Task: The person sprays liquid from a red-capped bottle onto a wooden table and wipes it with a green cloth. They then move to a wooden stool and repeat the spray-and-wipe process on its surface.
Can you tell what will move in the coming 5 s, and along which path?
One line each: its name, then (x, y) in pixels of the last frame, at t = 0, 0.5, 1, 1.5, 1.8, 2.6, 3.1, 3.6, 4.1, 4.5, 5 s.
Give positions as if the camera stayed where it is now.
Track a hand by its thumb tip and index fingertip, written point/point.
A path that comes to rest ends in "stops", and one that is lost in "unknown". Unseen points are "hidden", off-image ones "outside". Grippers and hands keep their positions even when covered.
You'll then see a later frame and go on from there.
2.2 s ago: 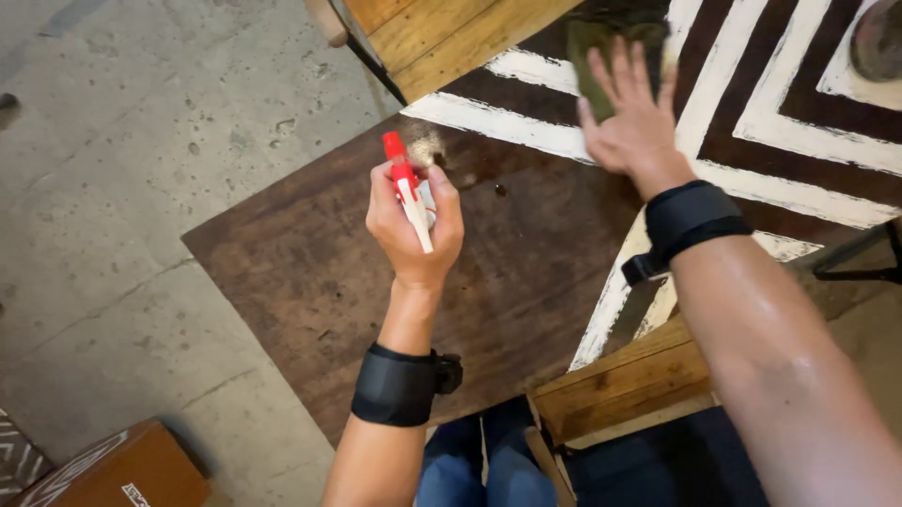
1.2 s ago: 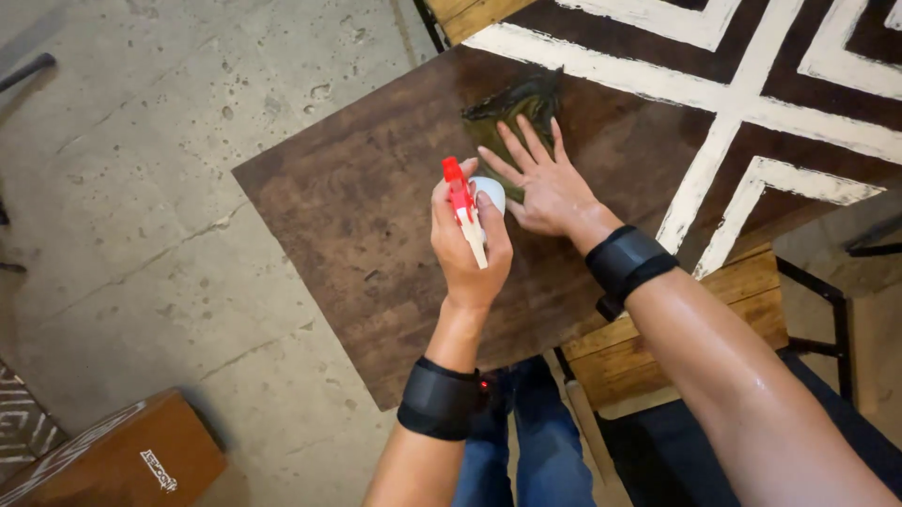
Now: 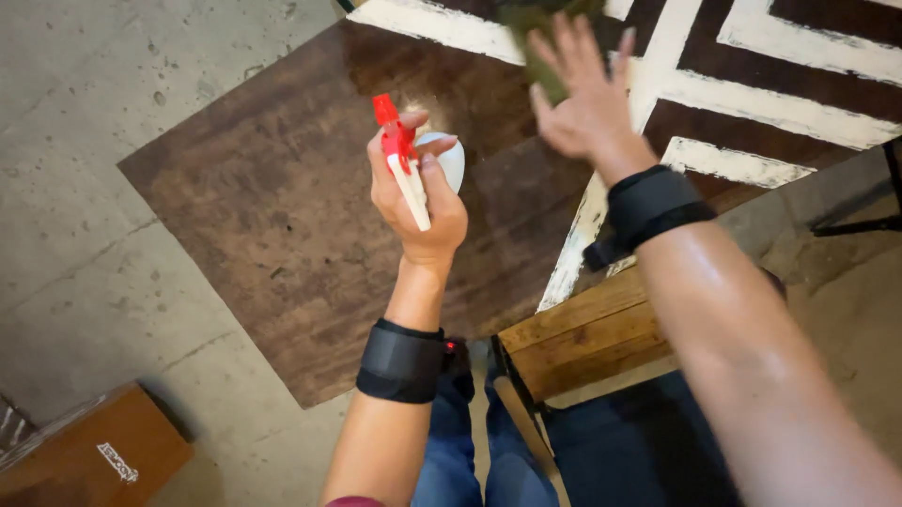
white spray bottle with red nozzle: (420, 166) (426, 165) (434, 165) (402, 255) (412, 262) (437, 232) (400, 291) (403, 335) (469, 327) (492, 330) (447, 364)
green cloth with dark frayed edge: (552, 37) (642, 45) (598, 80) (484, 126) (454, 148) (671, 85) (529, 135) (433, 227) (563, 165) (670, 147) (551, 206)
left hand: (421, 154)/(409, 116) (430, 159)/(411, 118) (444, 157)/(422, 117) (410, 251)/(387, 217) (420, 253)/(395, 224) (439, 225)/(424, 189) (403, 280)/(382, 254) (410, 328)/(391, 300) (478, 320)/(463, 291) (500, 323)/(487, 295) (455, 357)/(438, 331)
right hand: (534, 90)/(533, 28) (595, 88)/(628, 21) (540, 136)/(560, 73) (452, 200)/(441, 143) (456, 217)/(429, 168) (631, 124)/(652, 63) (493, 197)/(492, 143) (441, 305)/(416, 261) (554, 220)/(547, 170) (632, 196)/(645, 141) (521, 267)/(515, 219)

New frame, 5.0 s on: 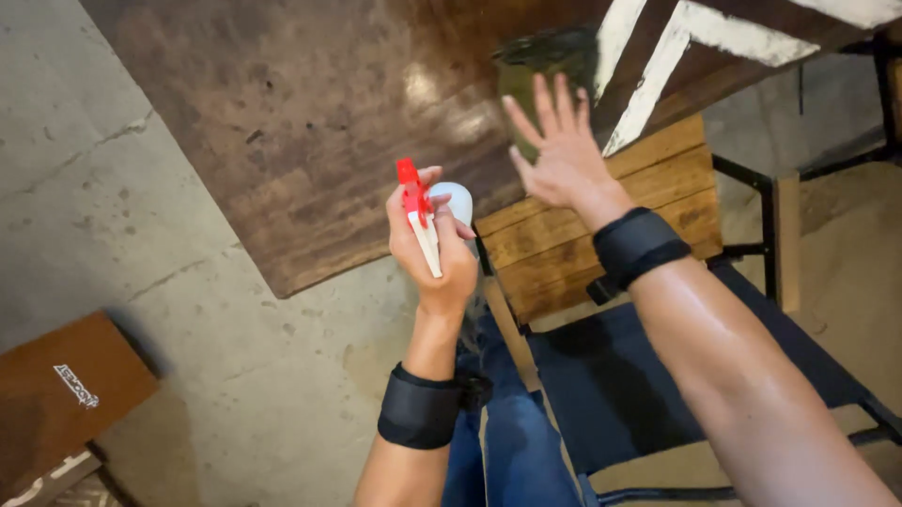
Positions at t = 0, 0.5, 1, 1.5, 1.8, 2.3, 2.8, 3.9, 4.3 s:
white spray bottle with red nozzle: (431, 213) (419, 236) (476, 213) (455, 240) (408, 267) (328, 339) (277, 464) (199, 143) (218, 162)
green cloth with dark frayed edge: (547, 77) (457, 143) (603, 65) (657, 76) (554, 131) (409, 214) (404, 292) (391, 142) (400, 137)
left hand: (440, 207)/(423, 174) (426, 229)/(410, 199) (486, 208)/(475, 172) (461, 236)/(451, 204) (414, 259)/(399, 230) (334, 328)/(308, 304) (286, 453)/(268, 429) (208, 116)/(208, 135) (219, 128)/(228, 163)
right hand: (512, 148)/(509, 95) (452, 219)/(430, 173) (588, 124)/(593, 77) (602, 124)/(637, 73) (504, 186)/(531, 131) (396, 271)/(392, 219) (433, 306)/(426, 286) (406, 158)/(407, 121) (414, 155)/(418, 116)

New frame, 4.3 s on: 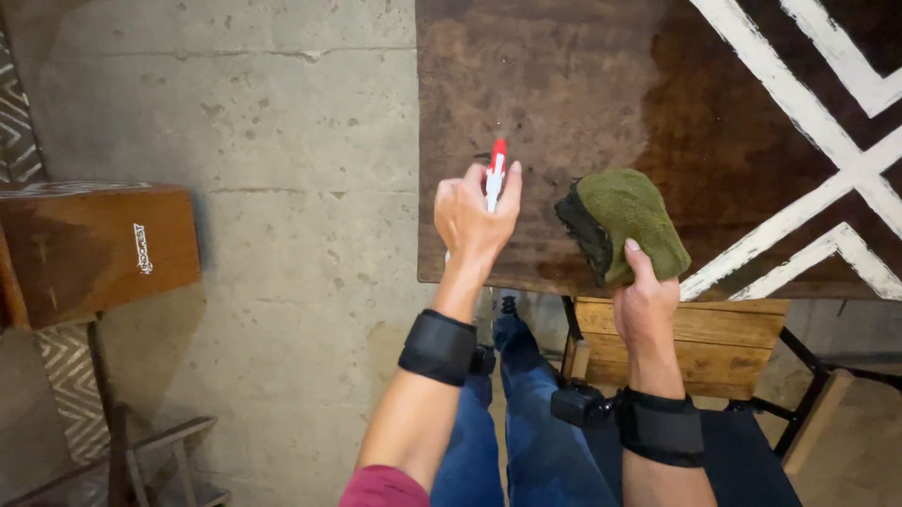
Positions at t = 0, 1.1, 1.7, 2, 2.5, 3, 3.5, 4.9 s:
white spray bottle with red nozzle: (493, 183) (421, 123) (430, 80) (423, 76) (352, 62) (378, 57) (487, 39) (376, 102)
green cloth with dark frayed edge: (622, 225) (525, 73) (533, 59) (515, 58) (454, 13) (454, 13) (569, 7) (460, 51)
left hand: (517, 165)/(494, 185) (446, 108)/(424, 87) (447, 69)/(435, 46) (438, 67)/(424, 43) (365, 52)/(355, 23) (393, 44)/(386, 15) (498, 22)/outside (385, 90)/(382, 67)
right hand: (631, 246)/(642, 218) (534, 89)/(602, 56) (504, 72)/(523, 23) (480, 88)/(521, 26) (423, 37)/outside (435, 40)/outside (556, 28)/outside (440, 83)/(431, 33)

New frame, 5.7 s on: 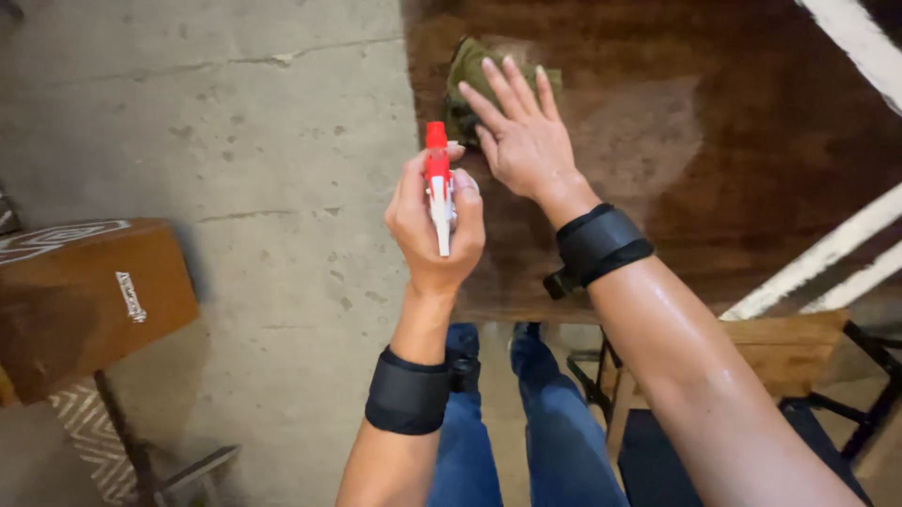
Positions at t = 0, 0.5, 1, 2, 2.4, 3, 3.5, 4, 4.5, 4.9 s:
white spray bottle with red nozzle: (444, 192) (502, 201) (414, 228) (396, 289) (469, 309) (515, 313) (423, 330) (392, 358) (461, 390) (518, 403)
green cloth with dark frayed edge: (496, 92) (664, 69) (663, 96) (448, 174) (518, 168) (687, 171) (576, 180) (453, 240) (532, 233) (652, 239)
left hand: (458, 175)/(449, 147) (517, 185)/(512, 157) (424, 214)/(413, 187) (409, 276)/(401, 252) (478, 297)/(473, 271) (524, 298)/(520, 272) (429, 316)/(427, 295) (399, 347)/(397, 325) (468, 378)/(466, 356) (526, 389)/(526, 368)
right hand: (479, 134)/(462, 85) (633, 100)/(654, 44) (624, 113)/(656, 64) (425, 219)/(412, 179) (504, 204)/(499, 160) (656, 194)/(688, 149) (541, 204)/(556, 158) (434, 278)/(415, 248) (511, 265)/(511, 228) (620, 257)/(644, 218)

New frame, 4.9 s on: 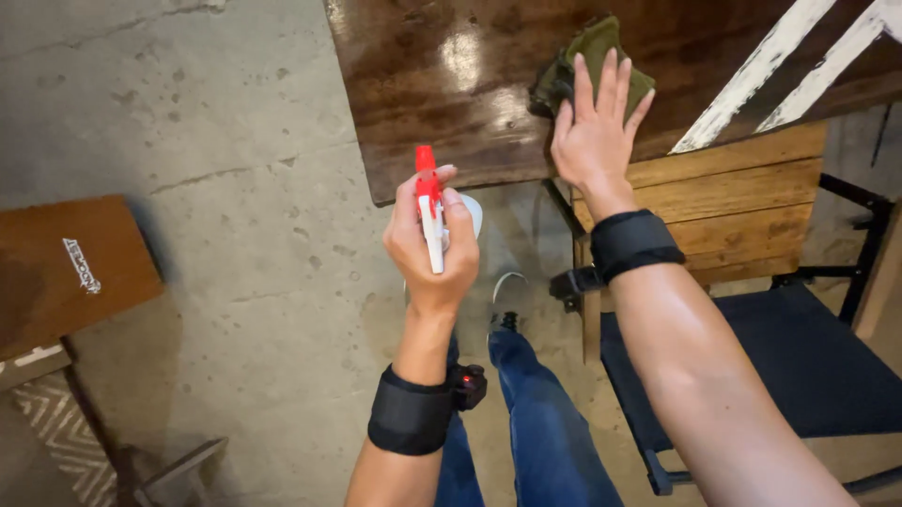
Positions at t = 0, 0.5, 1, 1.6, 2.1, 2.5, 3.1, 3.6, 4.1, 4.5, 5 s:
white spray bottle with red nozzle: (441, 213) (373, 233) (315, 254) (395, 262) (412, 284) (331, 322) (222, 410) outside outside outside hidden
green cloth with dark frayed edge: (592, 73) (562, 88) (397, 158) (499, 142) (604, 124) (444, 161) (377, 265) (389, 395) outside outside hidden
left hand: (446, 193)/(443, 169) (378, 216)/(373, 195) (319, 240)/(317, 218) (404, 248)/(401, 227) (420, 268)/(416, 244) (337, 307)/(331, 283) (222, 392)/(218, 361) outside outside unknown
right hand: (563, 104)/(580, 50) (530, 122)/(544, 69) (382, 198)/(361, 158) (486, 175)/(480, 131) (570, 143)/(603, 103) (424, 200)/(425, 155) (392, 265)/(381, 221) (389, 413)/(407, 323) outside/(231, 431) outside unknown

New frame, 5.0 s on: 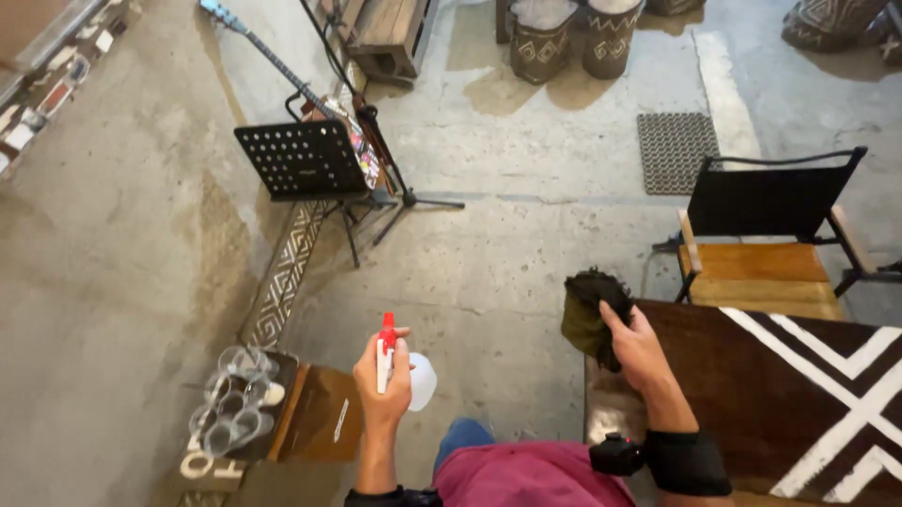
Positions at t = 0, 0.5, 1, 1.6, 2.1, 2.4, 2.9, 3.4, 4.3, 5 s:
white spray bottle with red nozzle: (399, 366) (386, 241) (416, 150) (477, 52) outside outside outside outside outside outside
green cloth with dark frayed edge: (595, 317) (530, 235) (542, 151) (573, 52) outside outside outside outside outside outside
left hand: (400, 342)/(403, 332) (393, 225)/(397, 220) (423, 131)/(427, 128) (482, 37)/(485, 34) outside outside outside outside outside outside
right hand: (605, 304)/(595, 295) (536, 222)/(531, 216) (548, 139)/(548, 136) (579, 40)/(575, 42) outside outside outside outside outside outside

